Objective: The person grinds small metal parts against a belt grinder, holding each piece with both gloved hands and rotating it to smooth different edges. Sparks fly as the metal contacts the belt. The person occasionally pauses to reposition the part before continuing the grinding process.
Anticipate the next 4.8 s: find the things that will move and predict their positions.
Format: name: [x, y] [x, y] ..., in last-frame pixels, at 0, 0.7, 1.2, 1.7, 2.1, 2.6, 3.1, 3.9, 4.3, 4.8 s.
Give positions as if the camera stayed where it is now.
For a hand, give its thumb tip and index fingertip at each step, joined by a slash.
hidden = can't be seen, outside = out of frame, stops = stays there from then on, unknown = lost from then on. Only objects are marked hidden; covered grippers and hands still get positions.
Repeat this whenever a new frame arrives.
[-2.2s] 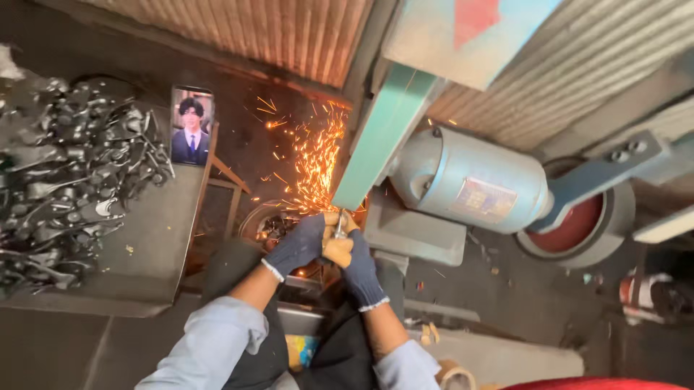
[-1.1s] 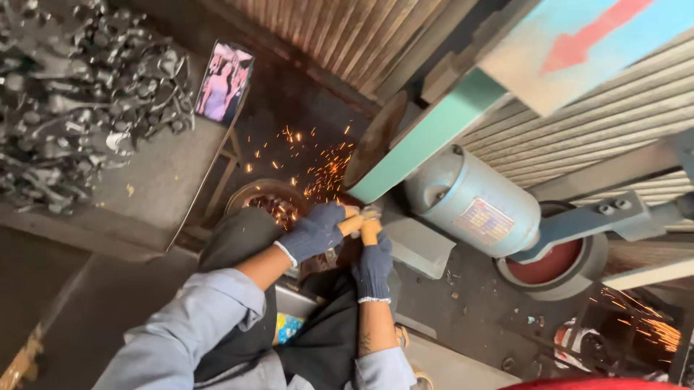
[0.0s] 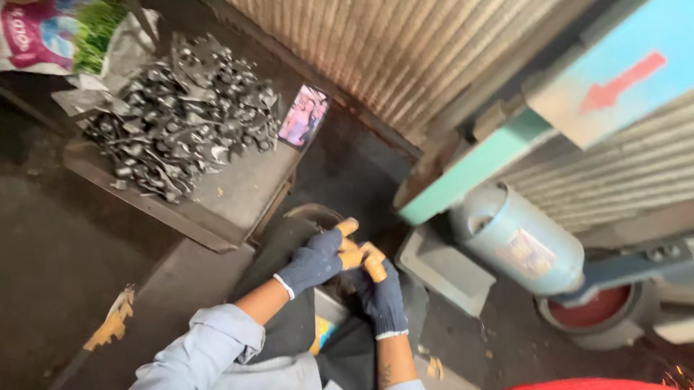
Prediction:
small forked metal part: [356, 245] [382, 226] [392, 228] [405, 237] [414, 238] [398, 234] [396, 233] [395, 231] [399, 233] [405, 238]
left hand: [357, 253]/[358, 229] [384, 235]/[380, 231] [380, 235]/[382, 227] [400, 240]/[397, 236] [409, 248]/[411, 246] [388, 251]/[388, 241] [384, 248]/[389, 243] [375, 245]/[376, 240] [384, 239]/[388, 230] [387, 251]/[389, 244]
right hand: [368, 251]/[358, 248] [389, 230]/[378, 226] [399, 235]/[390, 233] [410, 247]/[403, 240] [424, 247]/[418, 245] [400, 243]/[398, 232] [395, 238]/[391, 236] [393, 234]/[389, 232] [400, 239]/[394, 237] [412, 244]/[404, 242]

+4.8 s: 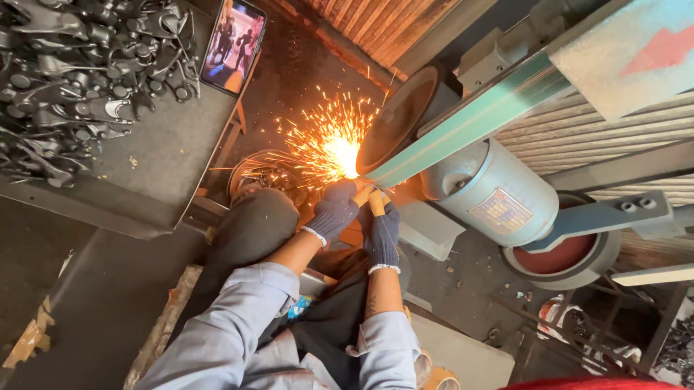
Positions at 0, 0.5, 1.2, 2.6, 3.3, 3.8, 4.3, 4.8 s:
small forked metal part: [371, 184] [380, 196] [357, 184] [354, 184] [360, 206] [368, 184] [380, 187] hidden
left hand: [352, 199]/[354, 190] [370, 206]/[366, 198] [356, 198]/[354, 199] [350, 193]/[351, 197] [352, 227]/[359, 203] [362, 189]/[354, 189] [340, 193]/[336, 176] [201, 137]/[194, 125]
right hand: [378, 193]/[370, 189] [366, 213]/[367, 199] [353, 191]/[343, 197] [345, 194]/[342, 192] [361, 209]/[352, 205] [370, 197]/[361, 193] [371, 198]/[378, 192] [286, 233]/[287, 219]

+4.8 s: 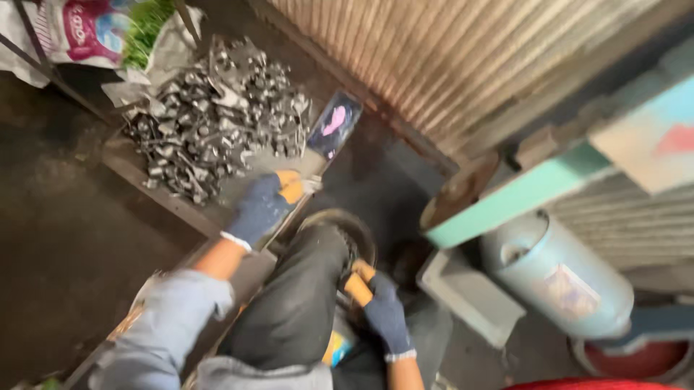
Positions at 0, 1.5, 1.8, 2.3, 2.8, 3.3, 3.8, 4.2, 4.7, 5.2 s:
small forked metal part: [310, 185] [419, 243] [422, 251] [432, 257] [427, 249] [436, 257] [424, 254] [419, 249] [424, 254] [419, 244]
left hand: [298, 189]/[294, 180] [412, 247]/[409, 243] [410, 257]/[411, 248] [421, 263]/[419, 257] [419, 252]/[421, 249] [438, 261]/[439, 257] [409, 265]/[409, 258] [409, 261]/[404, 256] [414, 264]/[415, 257] [413, 245]/[413, 245]
right hand: [348, 282]/[349, 271] [425, 248]/[414, 251] [428, 257]/[418, 265] [439, 266]/[430, 259] [431, 257]/[421, 252] [446, 271]/[443, 263] [422, 261]/[420, 252] [419, 258]/[420, 258] [424, 257]/[420, 251] [420, 251]/[411, 247]

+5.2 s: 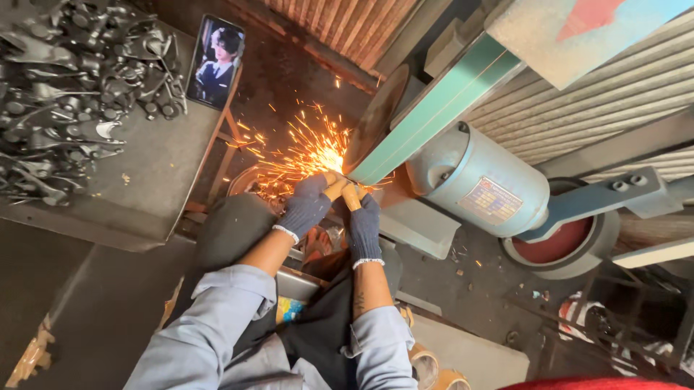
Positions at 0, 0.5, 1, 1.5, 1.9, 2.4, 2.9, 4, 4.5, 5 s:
small forked metal part: [349, 181] [360, 187] [344, 207] [348, 193] [351, 189] [343, 226] [349, 197] [333, 191] [369, 190] hidden
left hand: [342, 184]/[343, 184] [350, 201]/[348, 196] [343, 232]/[347, 198] [356, 202]/[358, 203] [352, 202]/[360, 198] [352, 248]/[343, 209] [360, 192]/[364, 197] [328, 187]/[328, 182] [365, 202]/[365, 202] [172, 81]/[169, 84]
right hand: [351, 188]/[342, 185] [369, 197]/[362, 190] [344, 221]/[345, 211] [337, 207]/[339, 190] [341, 206]/[339, 195] [343, 231]/[330, 216] [341, 205]/[341, 189] [338, 192]/[331, 195] [382, 188]/[375, 184] [331, 213]/[332, 202]

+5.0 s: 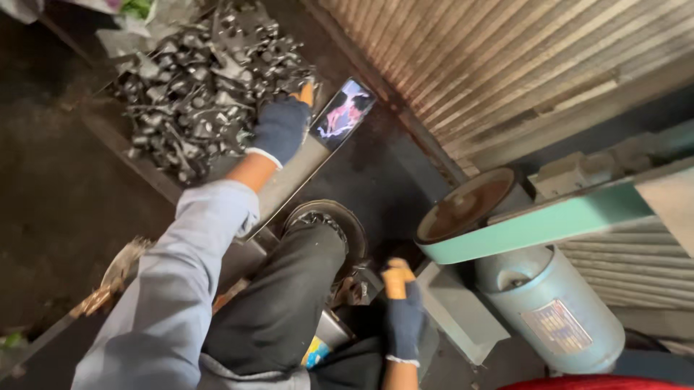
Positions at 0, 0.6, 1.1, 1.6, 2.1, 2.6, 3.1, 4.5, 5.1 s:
small forked metal part: [304, 83] [373, 278] [400, 247] [421, 258] [430, 267] [418, 250] [415, 278] [416, 262] [418, 258]
left hand: [306, 119]/[302, 120] [364, 288]/[367, 281] [387, 256]/[383, 254] [416, 261]/[411, 255] [421, 274]/[420, 266] [416, 254]/[414, 250] [401, 285]/[402, 271] [401, 294]/[411, 273] [409, 255]/[406, 249]
right hand: [391, 276]/[393, 265] [379, 283]/[373, 270] [410, 248]/[400, 240] [424, 271]/[419, 263] [434, 280]/[425, 275] [424, 258]/[414, 254] [411, 279]/[424, 268] [410, 260]/[409, 258] [417, 263]/[410, 257]

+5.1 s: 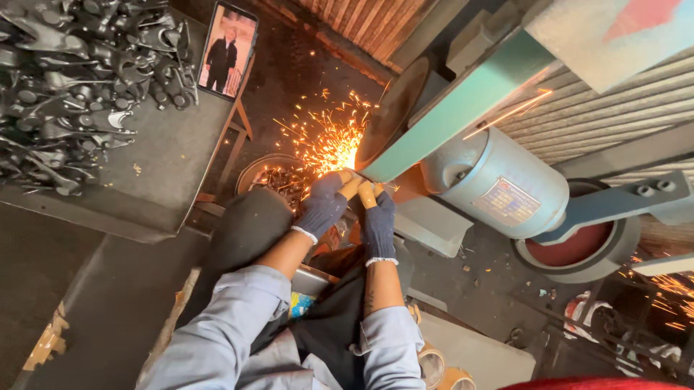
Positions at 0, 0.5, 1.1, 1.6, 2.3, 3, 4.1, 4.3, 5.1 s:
small forked metal part: [367, 180] [372, 183] [374, 201] [364, 194] [364, 210] [326, 236] [353, 247] [365, 224] [361, 203]
left hand: [356, 181]/[352, 175] [365, 191]/[364, 183] [362, 213]/[368, 200] [371, 218]/[379, 207] [354, 231]/[366, 208] [232, 68]/[236, 38] [358, 280]/[363, 233] [360, 256]/[369, 237] [363, 208]/[371, 196]
right hand: [366, 185]/[358, 181] [382, 191]/[374, 189] [372, 209]/[367, 202] [352, 207]/[351, 185] [356, 211]/[355, 189] [333, 239]/[323, 228] [345, 246]/[342, 221] [356, 239]/[352, 211] [358, 205]/[352, 195]

